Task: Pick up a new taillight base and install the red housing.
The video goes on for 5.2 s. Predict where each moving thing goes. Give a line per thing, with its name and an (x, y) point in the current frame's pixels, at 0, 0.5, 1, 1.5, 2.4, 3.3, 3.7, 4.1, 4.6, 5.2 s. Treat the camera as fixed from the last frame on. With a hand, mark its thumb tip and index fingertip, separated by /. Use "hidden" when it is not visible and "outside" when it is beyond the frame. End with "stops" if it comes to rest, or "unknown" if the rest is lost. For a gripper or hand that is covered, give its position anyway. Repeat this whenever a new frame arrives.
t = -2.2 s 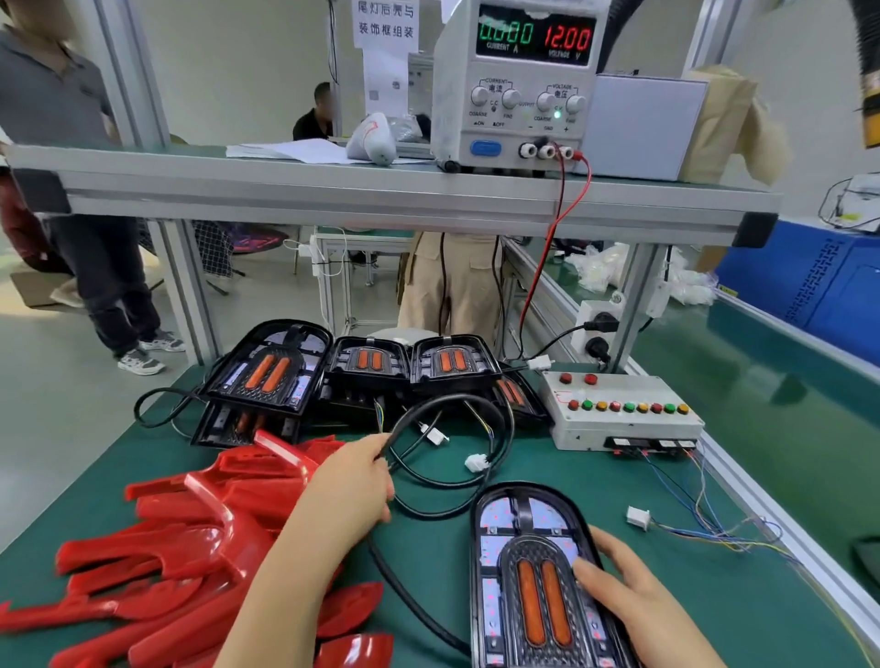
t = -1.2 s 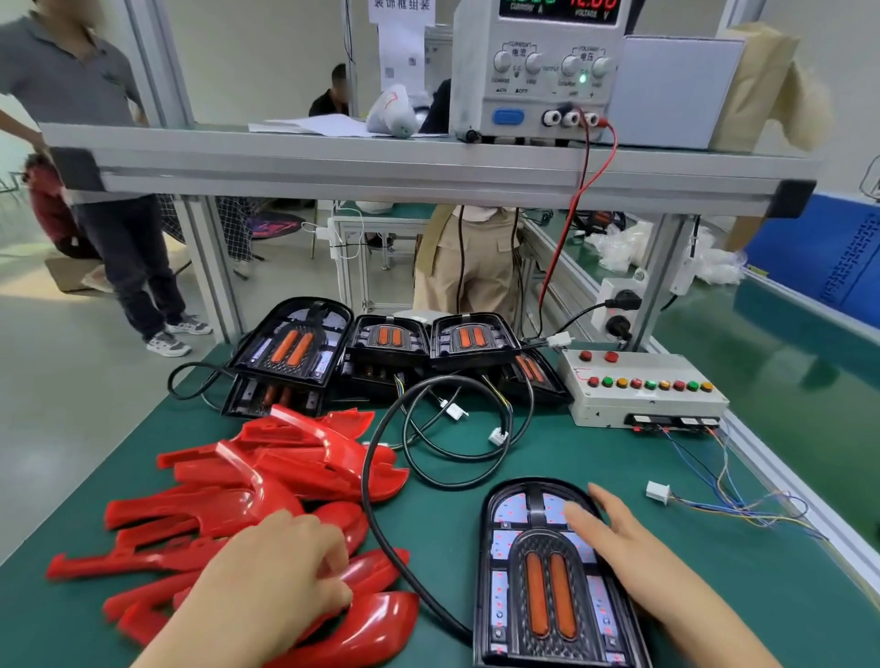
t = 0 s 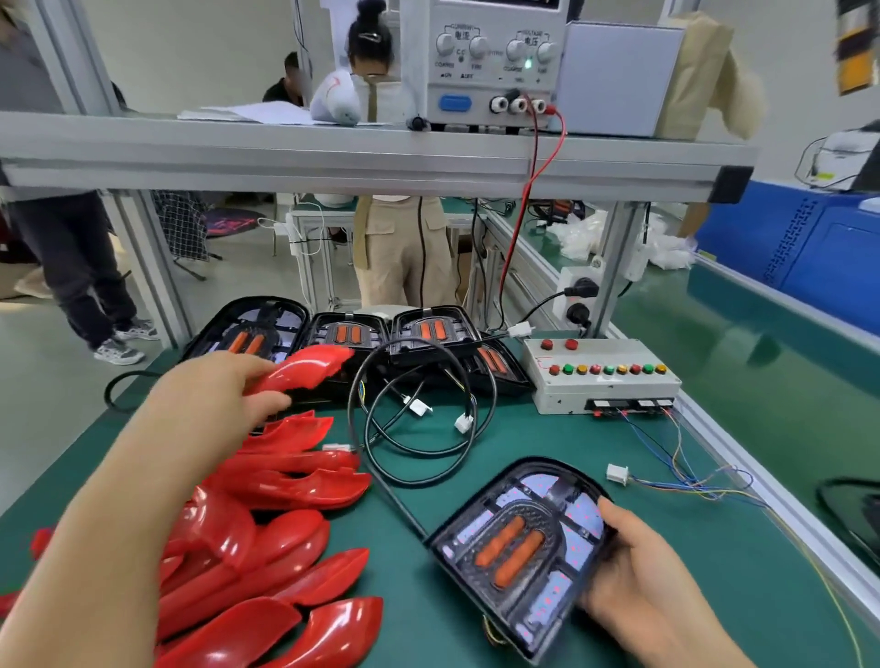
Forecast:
black taillight base with cable: (523, 551) (511, 570) (511, 585) (506, 588) (508, 575) (524, 571) (521, 565) (523, 559) stops
curved red lens cover: (289, 375) (500, 504) (518, 504) (525, 503) (532, 506) (539, 505) (514, 512) (511, 514) (512, 514) (518, 513)
curved red lens cover: (296, 488) (296, 488) (296, 488) (296, 488) (296, 488) (296, 488) (296, 488) (296, 488) (327, 480) (365, 440)
left hand: (290, 396)/(288, 369) (490, 493)/(473, 498) (497, 488)/(486, 478) (498, 487)/(494, 470) (508, 456)/(470, 495) (488, 475)/(523, 430) (486, 434)/(463, 456) (311, 555)/(271, 501) (347, 517)/(300, 507) (388, 434)/(394, 423)
right hand: (584, 502)/(548, 498) (575, 524)/(528, 516) (561, 499)/(526, 515) (567, 499)/(528, 510) (571, 508)/(548, 505) (577, 501)/(548, 497) (577, 499)/(543, 511) (582, 529)/(543, 526) (580, 524)/(544, 520) (585, 512)/(551, 530)

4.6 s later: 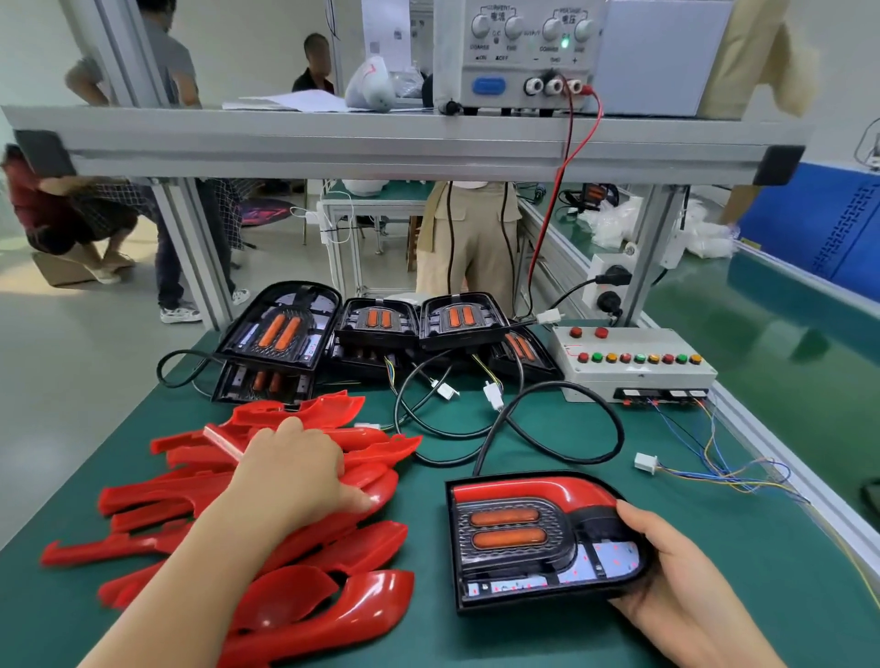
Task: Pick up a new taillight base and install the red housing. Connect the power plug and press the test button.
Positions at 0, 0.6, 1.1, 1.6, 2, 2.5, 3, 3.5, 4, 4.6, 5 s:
black taillight base with cable: (546, 539) (542, 537) (540, 531) (533, 538) (532, 538) (564, 504) (550, 520) (566, 520) (557, 502) (554, 506) (590, 541)
curved red lens cover: (539, 490) (540, 489) (538, 488) (537, 486) (531, 486) (567, 457) (550, 469) (560, 463) (544, 449) (537, 451) (564, 482)
curved red lens cover: (360, 455) (396, 417) (573, 547) (586, 563) (588, 569) (579, 545) (572, 565) (591, 559) (590, 541) (592, 538) (643, 572)
left hand: (378, 490)/(334, 480) (418, 414)/(424, 404) (599, 600)/(580, 535) (596, 638)/(575, 565) (596, 616)/(579, 568) (494, 524)/(441, 465) (500, 559)/(494, 522) (548, 591)/(502, 491) (568, 595)/(517, 479) (574, 600)/(502, 488) (481, 482)/(491, 466)
right hand: (606, 507)/(570, 503) (612, 497)/(576, 512) (631, 499)/(561, 514) (629, 504)/(565, 512) (596, 526)/(573, 498) (632, 509)/(604, 486) (618, 507)/(592, 486) (642, 492)/(611, 475) (591, 521)/(557, 491) (622, 490)/(569, 483) (649, 493)/(609, 496)

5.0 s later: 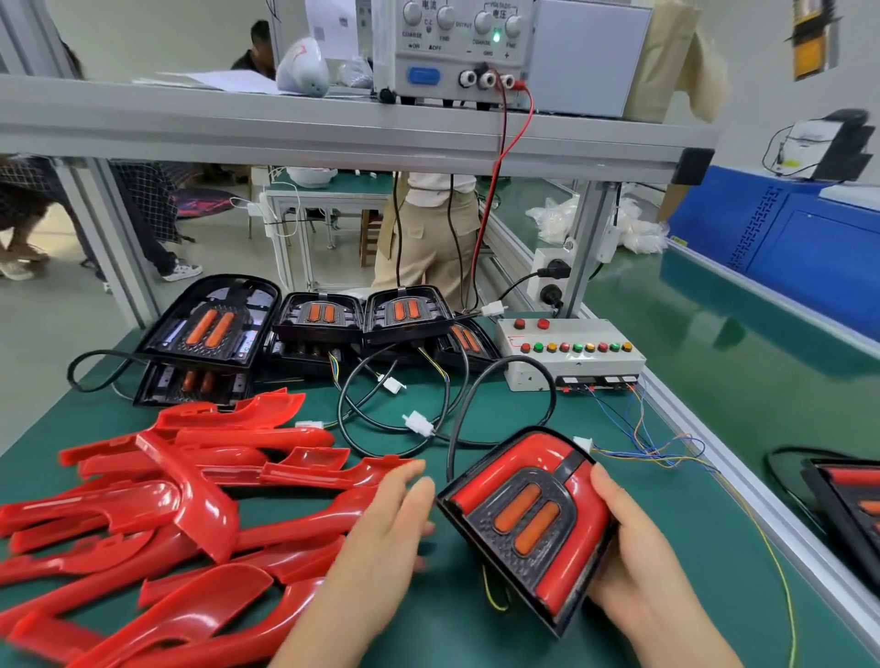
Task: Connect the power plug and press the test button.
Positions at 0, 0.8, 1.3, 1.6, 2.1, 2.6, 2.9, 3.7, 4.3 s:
black taillight base with cable: (529, 523) (519, 550) (513, 546) (517, 537) (517, 537) (517, 537) (517, 537) (516, 541) (526, 542)
curved red lens cover: (505, 468) (485, 510) (483, 513) (488, 505) (488, 505) (488, 505) (488, 505) (501, 492) (505, 491)
curved red lens cover: (576, 548) (564, 571) (561, 564) (566, 548) stops
white test connector with colored wires: (583, 445) (583, 445) (583, 445) (583, 445) (609, 410) (590, 416) (582, 424) (603, 449) (574, 464)
left hand: (422, 473)/(433, 457) (438, 406)/(433, 392) (480, 288)/(485, 264) (550, 364)/(553, 362) (562, 409)/(567, 398) (569, 415)/(576, 403) (575, 424)/(578, 408) (511, 492)/(469, 507) (518, 501)/(478, 478)
right hand: (581, 473)/(547, 478) (568, 482)/(565, 480) (590, 477)/(583, 472) (597, 448)/(610, 437) (620, 414)/(606, 408) (604, 428)/(601, 414) (595, 437)/(592, 426) (619, 422)/(601, 444) (569, 452)/(562, 453)

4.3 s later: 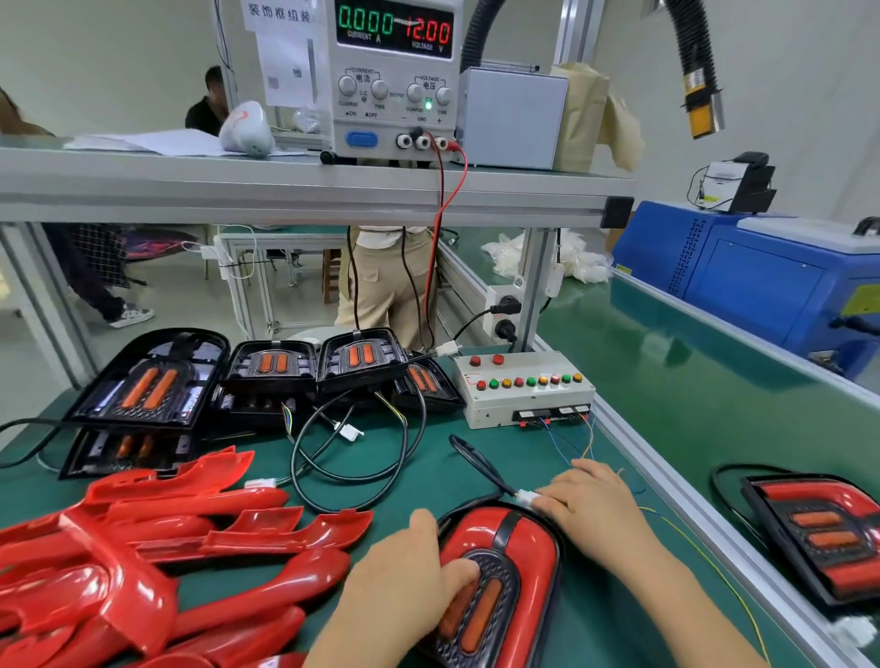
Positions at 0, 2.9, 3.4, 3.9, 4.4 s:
black taillight base with cable: (488, 590) hidden hidden (468, 533) (473, 551)
curved red lens cover: (465, 537) hidden hidden (425, 515) (409, 498)
curved red lens cover: (531, 592) hidden hidden (506, 520) (504, 558)
white test connector with colored wires: (533, 500) (533, 496) (533, 496) (533, 496) (533, 479)
right hand: (527, 489)/(522, 490) (525, 407)/(511, 371) (575, 400)/(569, 369) (544, 471)/(566, 492) (553, 477)/(552, 482)

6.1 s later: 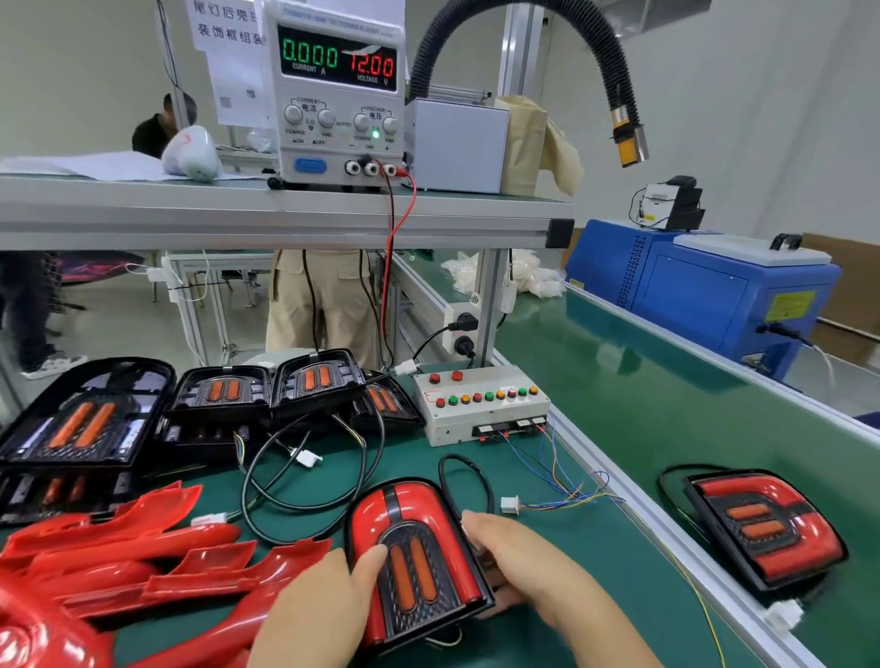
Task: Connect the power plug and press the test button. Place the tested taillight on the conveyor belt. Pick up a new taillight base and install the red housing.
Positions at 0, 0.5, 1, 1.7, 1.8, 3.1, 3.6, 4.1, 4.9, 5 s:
black taillight base with cable: (415, 562) (408, 514) (421, 468) (635, 341) (640, 343) outside outside hidden hidden hidden
curved red lens cover: (367, 537) (364, 503) (373, 453) (609, 321) (617, 321) outside outside hidden hidden hidden
curved red lens cover: (454, 544) (447, 490) (459, 449) (675, 339) (682, 340) outside outside hidden hidden hidden
black taillight base with cable: (316, 380) (316, 380) (316, 380) (316, 380) (316, 380) (316, 380) (316, 380) (316, 380) (326, 372) (345, 381)
right hand: (459, 511)/(442, 546) (433, 494)/(437, 509) (444, 447)/(438, 462) (674, 333)/(664, 344) (680, 335)/(668, 345) outside unknown

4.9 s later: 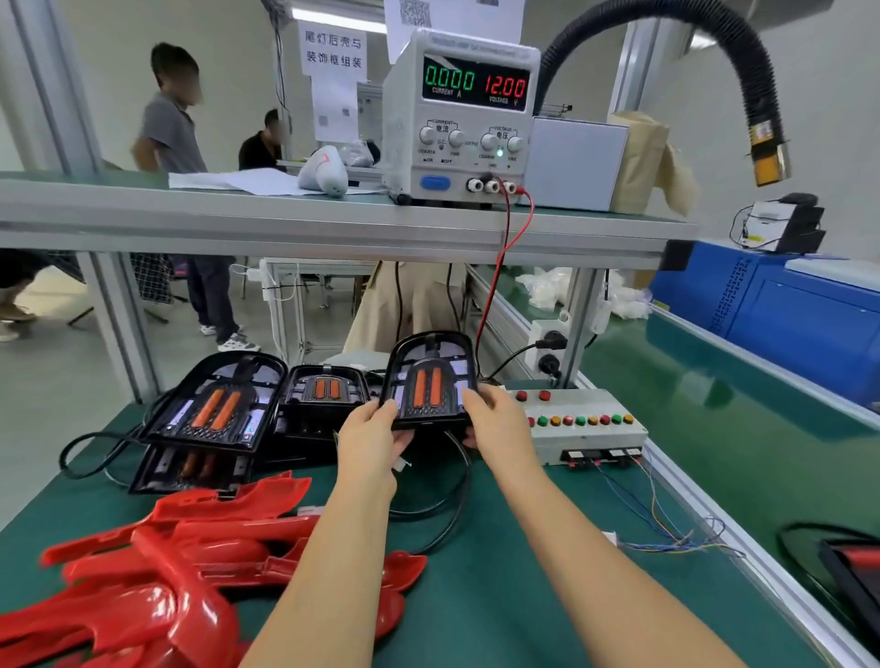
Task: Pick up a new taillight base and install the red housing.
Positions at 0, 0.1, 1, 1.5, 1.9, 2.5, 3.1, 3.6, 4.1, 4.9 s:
black taillight base with cable: (429, 381) (450, 393) (553, 603) (552, 608) (531, 593) (516, 605) stops
curved red lens cover: (385, 570) (385, 570) (357, 604) (337, 563) (443, 497) (521, 523) (524, 537) (508, 535) (513, 536) (518, 543)
left hand: (392, 401)/(395, 398) (402, 411)/(403, 402) (352, 558)/(378, 531) (333, 617)/(340, 561) (460, 516)/(457, 479) (517, 507)/(519, 471) (520, 520)/(521, 494) (495, 497)/(484, 523) (487, 505)/(502, 477) (474, 497)/(446, 533)
right hand: (463, 389)/(456, 394) (480, 413)/(482, 402) (603, 535)/(579, 541) (612, 539)/(582, 539) (605, 559)/(583, 555) (587, 538)/(542, 538) (574, 532)/(539, 532) (564, 539)/(538, 521) (568, 534)/(543, 518) (573, 536)/(546, 545)

